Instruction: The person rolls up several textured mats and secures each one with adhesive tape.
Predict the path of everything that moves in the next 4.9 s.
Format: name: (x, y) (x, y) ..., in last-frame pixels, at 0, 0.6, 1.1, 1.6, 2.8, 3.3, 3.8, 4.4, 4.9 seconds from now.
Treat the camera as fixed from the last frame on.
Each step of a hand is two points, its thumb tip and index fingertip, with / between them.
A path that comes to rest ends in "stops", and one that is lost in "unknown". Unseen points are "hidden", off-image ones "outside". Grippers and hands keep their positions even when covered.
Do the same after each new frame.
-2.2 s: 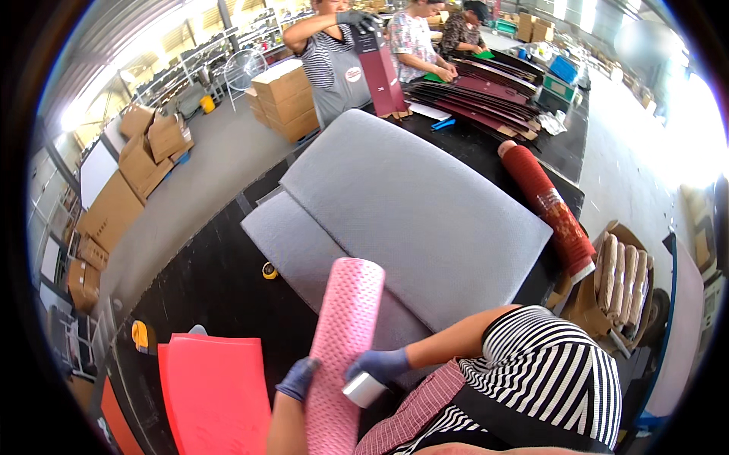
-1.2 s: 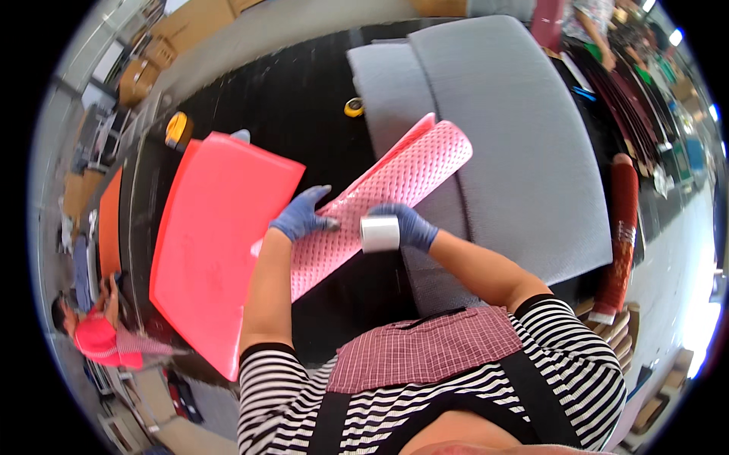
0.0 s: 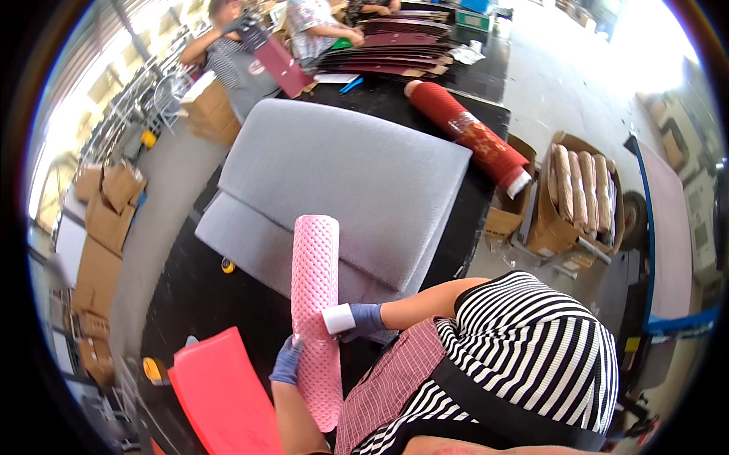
rolled pink textured mat: (316, 313) (410, 172) (480, 133) (454, 133) (438, 189) stops
white roll of clear tape: (338, 318) (444, 162) (491, 149) (476, 168) hidden hidden hidden hidden (454, 255)
red doormat with gold characters: (226, 398) (226, 398) (226, 398) (226, 398) outside (281, 440) (268, 450) (176, 360) (121, 277)
left hand: (298, 335)/(302, 331) (378, 192)/(370, 190) (478, 168)/(459, 155) (410, 285)/(388, 272) outside outside outside (280, 431)/(268, 415) (136, 341)/(128, 328)
right hand: (342, 340)/(330, 336) (408, 168)/(394, 165) (488, 144)/(481, 141) (474, 166)/(465, 162) (419, 249)/(419, 245) (322, 324)/(329, 323) (276, 370)/(267, 365) unknown

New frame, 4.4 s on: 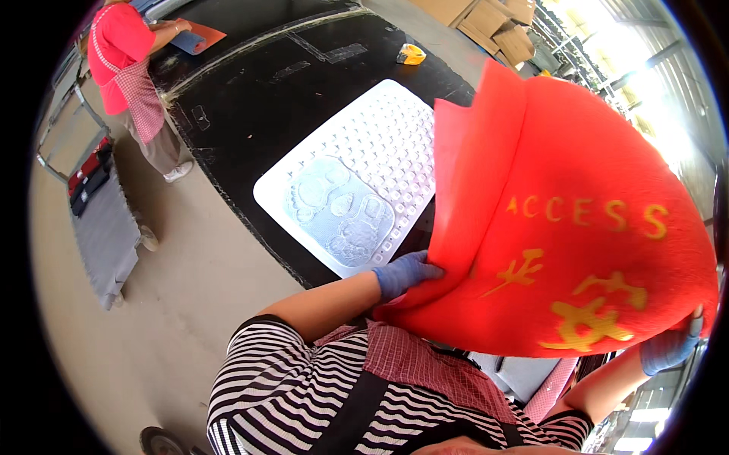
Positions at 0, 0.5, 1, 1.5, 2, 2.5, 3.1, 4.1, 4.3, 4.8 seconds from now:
red doormat with gold characters: (558, 216) (621, 213) (524, 237) (490, 270) (486, 264) (483, 259) (476, 246) (472, 235) (481, 237) (497, 221)
left hand: (446, 272)/(456, 259) (554, 145)/(556, 135) (394, 249)/(403, 243) (396, 338)/(417, 313) (386, 304)/(400, 262) (373, 304)/(373, 289) (361, 291)/(352, 278) (327, 279)/(327, 255) (316, 276)/(323, 252) (336, 232)/(337, 220)

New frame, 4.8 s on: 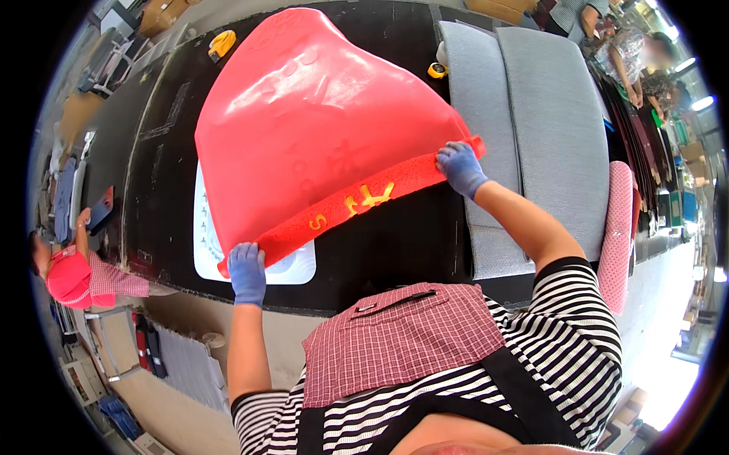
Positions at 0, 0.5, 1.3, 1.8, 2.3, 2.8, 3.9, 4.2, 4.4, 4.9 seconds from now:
red doormat with gold characters: (325, 142) (287, 135) (318, 156) (341, 179) (343, 173) (362, 208) (345, 226) (371, 182) (367, 194) (370, 201)
left hand: (262, 254)/(254, 245) (249, 220)/(240, 209) (277, 274)/(270, 251) (284, 285)/(270, 262) (277, 278)/(267, 256) (321, 312)/(314, 275) (336, 300)/(325, 266) (335, 296)/(326, 262) stops
right hand: (434, 172)/(438, 152) (426, 132)/(429, 122) (459, 191)/(452, 175) (451, 216)/(448, 191) (451, 215)/(450, 200) (463, 258)/(459, 239) (385, 178)/(391, 167) (488, 106)/(495, 106) (493, 156)/(499, 145) (489, 256)/(491, 239)

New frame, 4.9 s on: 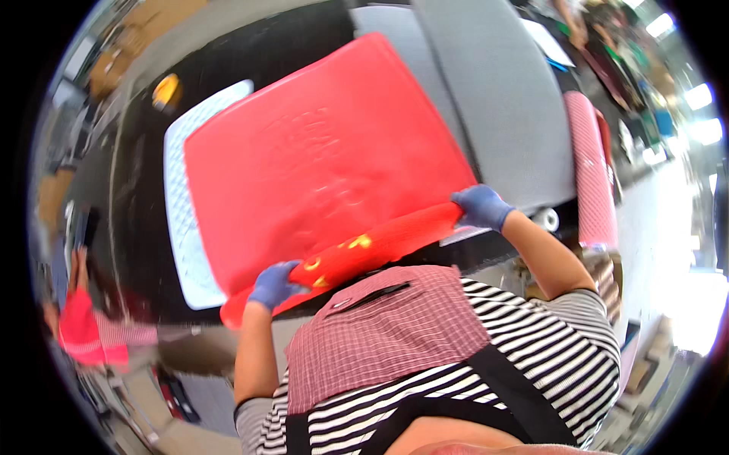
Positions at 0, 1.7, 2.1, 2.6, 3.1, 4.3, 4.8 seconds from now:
red doormat with gold characters: (330, 188) (322, 147) (336, 177) (323, 158) (321, 158) (402, 209) (394, 218)
left hand: (310, 287)/(303, 260) (292, 214)/(270, 180) (326, 259)/(303, 219) (299, 205)/(285, 184) (323, 229)/(298, 183) (378, 262)/(354, 223) (390, 255)/(362, 213)
right hand: (461, 220)/(460, 203) (375, 173)/(356, 149) (386, 200)/(363, 175) (431, 108)/(440, 99) (427, 117)/(436, 108) (468, 199)/(458, 166) (554, 233)/(554, 231)

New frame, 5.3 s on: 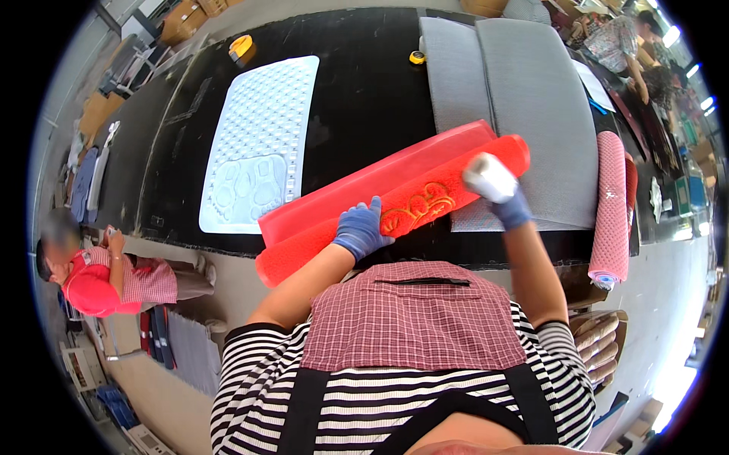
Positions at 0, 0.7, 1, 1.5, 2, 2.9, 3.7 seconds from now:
white roll of clear tape: (490, 179) (408, 167) (427, 189) (416, 188) (412, 180) (410, 190) (374, 120)
red doormat with gold characters: (399, 202) (399, 200) (399, 205) (391, 202) (386, 203) (372, 198) (359, 132)
left hand: (391, 240)/(373, 197) (398, 181)/(401, 178) (371, 187)/(366, 187) (380, 204)/(376, 212) (397, 240)/(377, 196) (373, 203)/(366, 190) (363, 151)/(346, 122)
right hand: (473, 185)/(466, 177) (399, 175)/(394, 170) (412, 189)/(410, 171) (410, 185)/(403, 174) (406, 178)/(400, 170) (402, 196)/(399, 175) (370, 121)/(367, 113)

